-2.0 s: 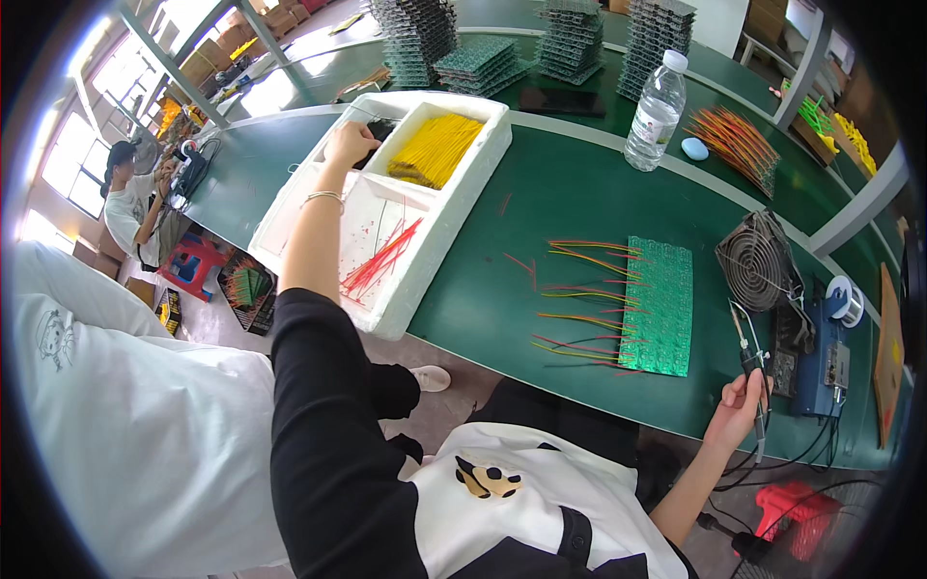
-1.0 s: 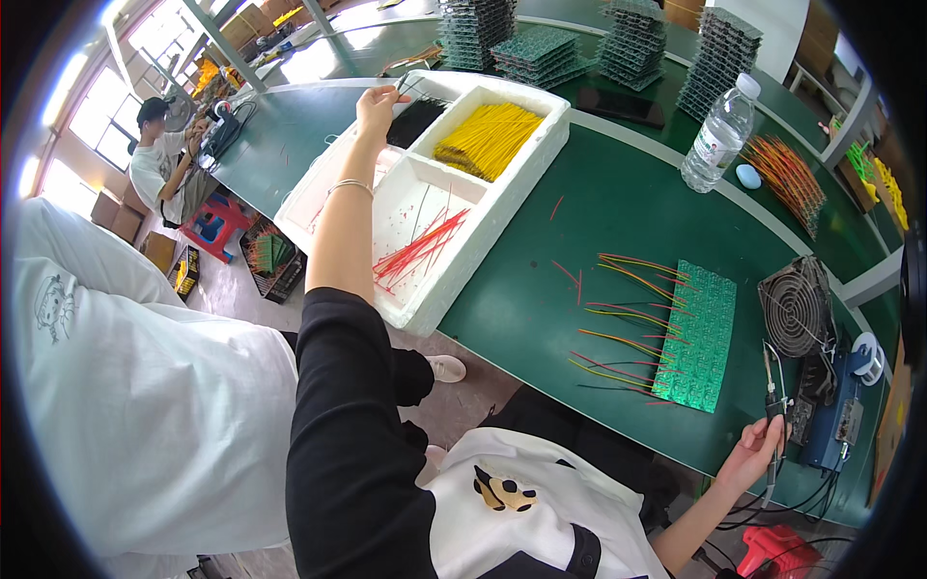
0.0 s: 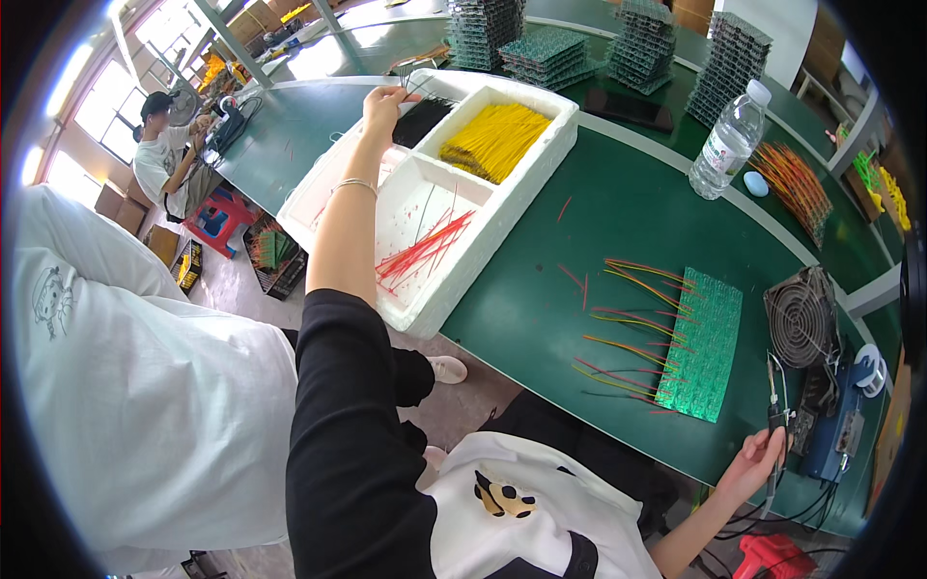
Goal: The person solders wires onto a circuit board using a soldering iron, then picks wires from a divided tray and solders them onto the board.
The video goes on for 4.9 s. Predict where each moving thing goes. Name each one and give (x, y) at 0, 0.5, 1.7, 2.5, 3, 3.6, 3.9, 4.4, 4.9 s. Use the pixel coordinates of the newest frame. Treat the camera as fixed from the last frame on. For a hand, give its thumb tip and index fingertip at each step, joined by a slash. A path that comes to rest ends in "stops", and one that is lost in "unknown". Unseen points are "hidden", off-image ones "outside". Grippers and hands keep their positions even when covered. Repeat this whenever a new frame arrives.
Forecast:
soldering iron: (778, 420) (778, 419) (776, 414) (780, 351) (794, 346) (769, 352) (767, 351) (764, 357) (764, 360)
bunch of black wires: (414, 85) (412, 83) hidden (668, 251) (676, 248) (672, 247) (666, 252) (689, 273) (683, 277)
left hand: (404, 90)/(405, 89) (403, 88)/(405, 88) (500, 69)/(501, 65) (673, 272)/(670, 263) (687, 264)/(680, 265) (682, 264)/(679, 261) (677, 272)/(674, 267) (691, 284)/(692, 276) (689, 286)/(687, 275)
right hand: (780, 433)/(776, 434) (781, 433)/(776, 434) (781, 419)/(774, 432) (782, 349)/(778, 359) (798, 341)/(798, 351) (774, 350)/(771, 359) (780, 351)/(774, 358) (766, 357)/(768, 365) (768, 357)/(767, 368)

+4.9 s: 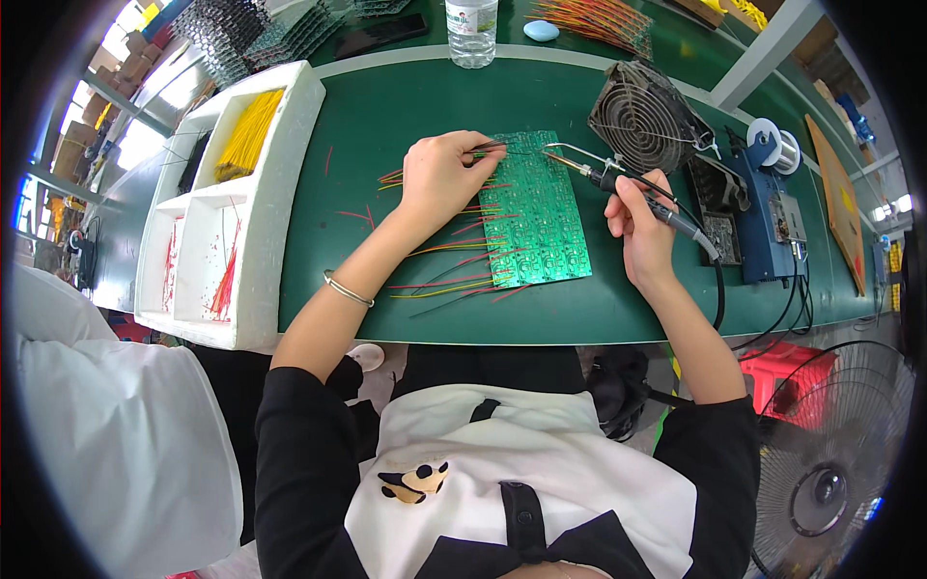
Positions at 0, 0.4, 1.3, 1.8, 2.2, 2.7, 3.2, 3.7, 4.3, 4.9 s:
soldering iron: (620, 184) (614, 182) (591, 181) (585, 175) (590, 185) (597, 174) (614, 183) (623, 173) (615, 178) hidden
bunch of black wires: (478, 151) (466, 149) (453, 146) (452, 141) (457, 150) (456, 141) (449, 142) (453, 152) (458, 163) (462, 173)
left hand: (489, 155)/(483, 147) (480, 152)/(474, 144) (468, 155)/(463, 148) (466, 151)/(463, 144) (470, 158)/(465, 150) (469, 151)/(465, 143) (461, 145)/(452, 135) (430, 118)/(419, 119) (473, 164)/(464, 162) (472, 176)/(465, 172)
right hand: (621, 179)/(630, 191) (612, 176)/(623, 187) (591, 178)/(604, 186) (589, 173)/(603, 182) (593, 179)/(606, 189) (603, 169)/(612, 183) (615, 177)/(623, 193) (624, 169)/(629, 185) (616, 178)/(626, 191) unknown

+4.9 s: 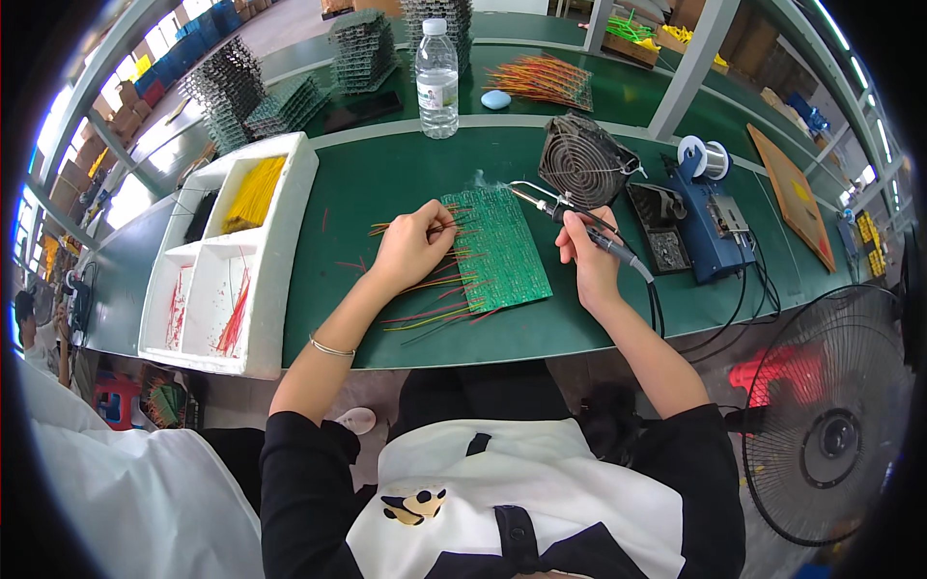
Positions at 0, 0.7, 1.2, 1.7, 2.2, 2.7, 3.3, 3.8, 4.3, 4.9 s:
soldering iron: hidden hidden (564, 236) (555, 244) (553, 246) (555, 245) (597, 237) (590, 255) (582, 257) (573, 258)
bunch of black wires: (440, 229) (454, 237) (451, 220) (451, 229) (451, 230) (452, 230) (437, 231) (470, 288) (460, 265) (450, 242)
left hand: (449, 231)/(442, 228) (460, 243)/(453, 241) (456, 224)/(451, 221) (455, 236)/(453, 232) (457, 235)/(455, 231) (457, 239)/(453, 233) (444, 232)/(438, 228) (478, 317)/(461, 287) (464, 235)/(457, 237) (465, 238)/(459, 233)

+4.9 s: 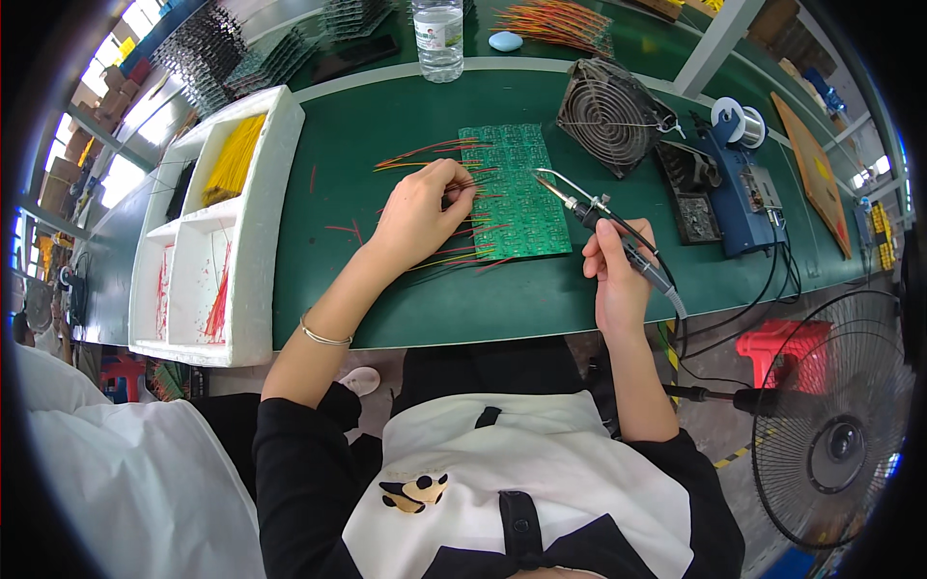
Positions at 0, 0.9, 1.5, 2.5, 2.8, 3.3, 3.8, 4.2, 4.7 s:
soldering iron: (597, 220) (581, 228) (572, 228) (603, 224) (631, 222) (633, 226) (629, 224) (629, 222) (612, 235)
left hand: (471, 193)/(464, 187) (472, 200)/(466, 196) (473, 204)/(468, 202) (472, 204)/(464, 201) (468, 198)/(462, 195) (485, 289)/(460, 274) (494, 247)/(474, 233) (458, 214)/(453, 209) (471, 205)/(472, 197)
right hand: (604, 223)/(611, 230) (588, 228)/(600, 236) (576, 231)/(592, 239) (613, 224)/(617, 235) (644, 228)/(640, 241) (645, 231)/(641, 242) (641, 229)/(641, 240) (638, 226)/(636, 236) (622, 237)/(626, 246)

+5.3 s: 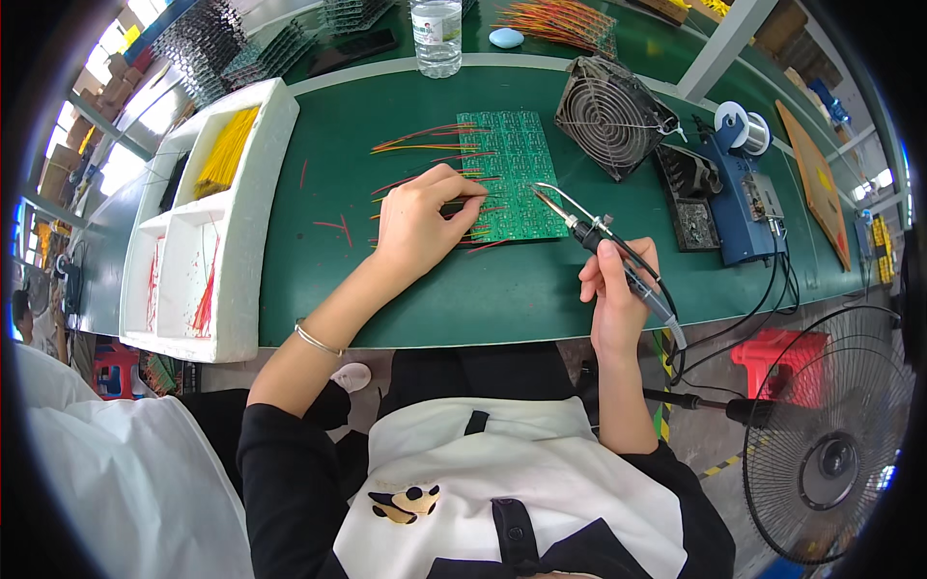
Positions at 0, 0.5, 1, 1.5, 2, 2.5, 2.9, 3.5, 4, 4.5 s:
soldering iron: (597, 240) (576, 249) (572, 249) (570, 254) (584, 247) (635, 241) (620, 245) (584, 283) (575, 286) (567, 300)
bunch of black wires: (463, 203) (476, 211) (480, 210) (483, 210) (482, 207) (485, 219) (487, 228) (491, 243) stops
green circuit board with wires: (510, 175) (510, 175) (510, 175) (510, 175) (510, 175) (509, 179) (503, 193) stops
left hand: (474, 200)/(477, 194) (477, 213)/(482, 207) (475, 215)/(481, 208) (477, 216)/(483, 208) (475, 212)/(481, 205) (455, 245)/(459, 234) (469, 244)/(473, 237) (477, 254)/(484, 241) stops
right hand: (605, 243)/(612, 255) (582, 253)/(596, 264) (576, 254)/(592, 263) (573, 261)/(589, 266) (592, 252)/(603, 260) (644, 245)/(646, 253) (626, 255)/(635, 261) (591, 289)/(605, 297) (578, 294)/(594, 298) (565, 306)/(585, 309)

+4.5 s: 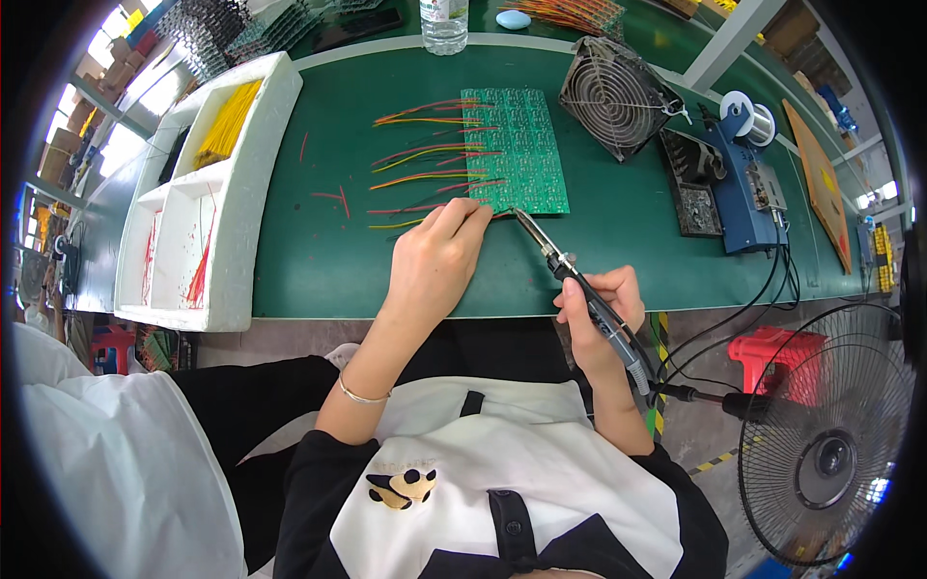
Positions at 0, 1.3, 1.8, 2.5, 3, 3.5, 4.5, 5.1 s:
soldering iron: (568, 275) (662, 205) stops
left hand: (477, 227)/(485, 214) (483, 261)/(495, 234) (164, 140)/(163, 132) (182, 154)/(179, 155) (180, 136)/(172, 141) (230, 125)/(221, 125) (233, 119)/(227, 127) (224, 113)/(217, 118)
right hand: (566, 281)/(586, 285) (671, 209)/(666, 225) stops

